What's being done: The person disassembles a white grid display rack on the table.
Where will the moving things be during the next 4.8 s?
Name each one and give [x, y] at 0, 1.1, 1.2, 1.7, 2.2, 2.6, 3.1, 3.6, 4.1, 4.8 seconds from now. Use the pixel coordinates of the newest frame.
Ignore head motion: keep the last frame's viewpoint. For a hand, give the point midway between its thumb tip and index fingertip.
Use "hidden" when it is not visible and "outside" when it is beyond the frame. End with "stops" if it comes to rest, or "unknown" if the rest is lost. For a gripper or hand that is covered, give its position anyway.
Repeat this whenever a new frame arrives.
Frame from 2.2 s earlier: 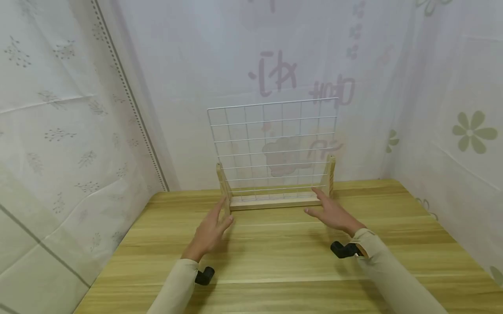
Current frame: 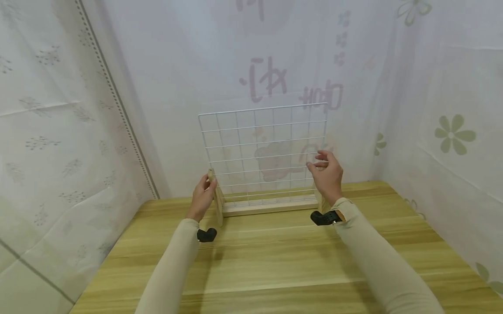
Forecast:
white wire grid panel: [266, 156] [266, 156] [266, 157] [264, 161] [263, 166] stops
left hand: [208, 176] [207, 176] [207, 177] [205, 188] [206, 199] [207, 202] stops
right hand: [308, 156] [318, 161] [318, 160] [315, 159] [312, 158] [311, 156] [315, 155] [293, 159] [280, 162] [276, 161]

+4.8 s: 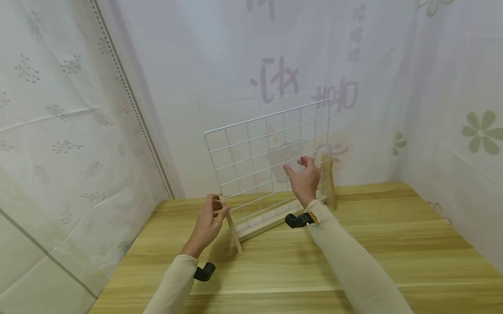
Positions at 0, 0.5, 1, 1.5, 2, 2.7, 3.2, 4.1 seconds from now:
white wire grid panel: [274, 167] [275, 167] [276, 159] [273, 151] [273, 138] [267, 125] [264, 115] [284, 116]
right hand: [288, 162] [286, 161] [287, 154] [287, 146] [287, 134] [283, 122] [286, 114] [309, 109]

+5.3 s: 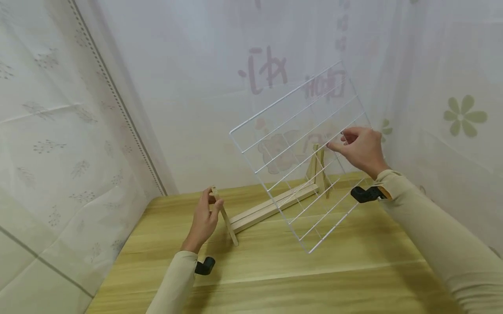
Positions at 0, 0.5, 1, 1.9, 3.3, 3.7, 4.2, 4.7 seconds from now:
white wire grid panel: [308, 159] [325, 174] [338, 194] [351, 207] [366, 226] [369, 234] [372, 241] [369, 249]
right hand: [330, 140] [341, 153] [346, 174] [361, 188] [364, 201] [363, 207] [365, 215] [363, 221]

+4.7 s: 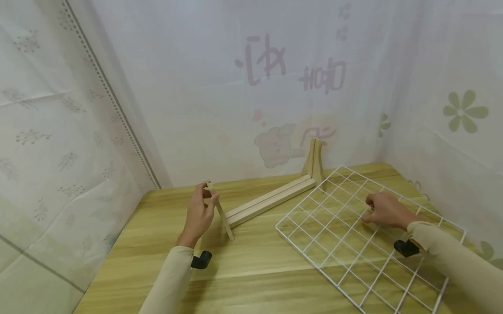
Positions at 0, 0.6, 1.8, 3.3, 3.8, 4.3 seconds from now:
wooden rack stand: [272, 201] [269, 203] [269, 203] [268, 207] [268, 216] [269, 219]
left hand: [209, 189] [207, 194] [206, 194] [204, 202] [211, 228] [225, 247]
right hand: [361, 214] [356, 216] [359, 222] [303, 145] [292, 154] [282, 157]

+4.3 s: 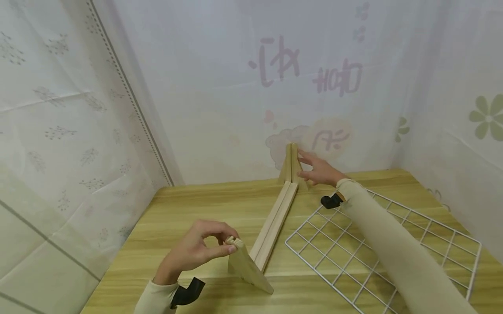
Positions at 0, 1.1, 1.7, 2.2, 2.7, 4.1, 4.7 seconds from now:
white wire grid panel: [382, 253] [382, 253] [382, 253] [380, 253] [378, 252] [359, 228] [355, 227]
left hand: [232, 248] [254, 258] [256, 258] [256, 257] stops
right hand: [292, 161] [311, 204] [377, 241] [381, 247] [379, 250] [353, 233] [350, 233]

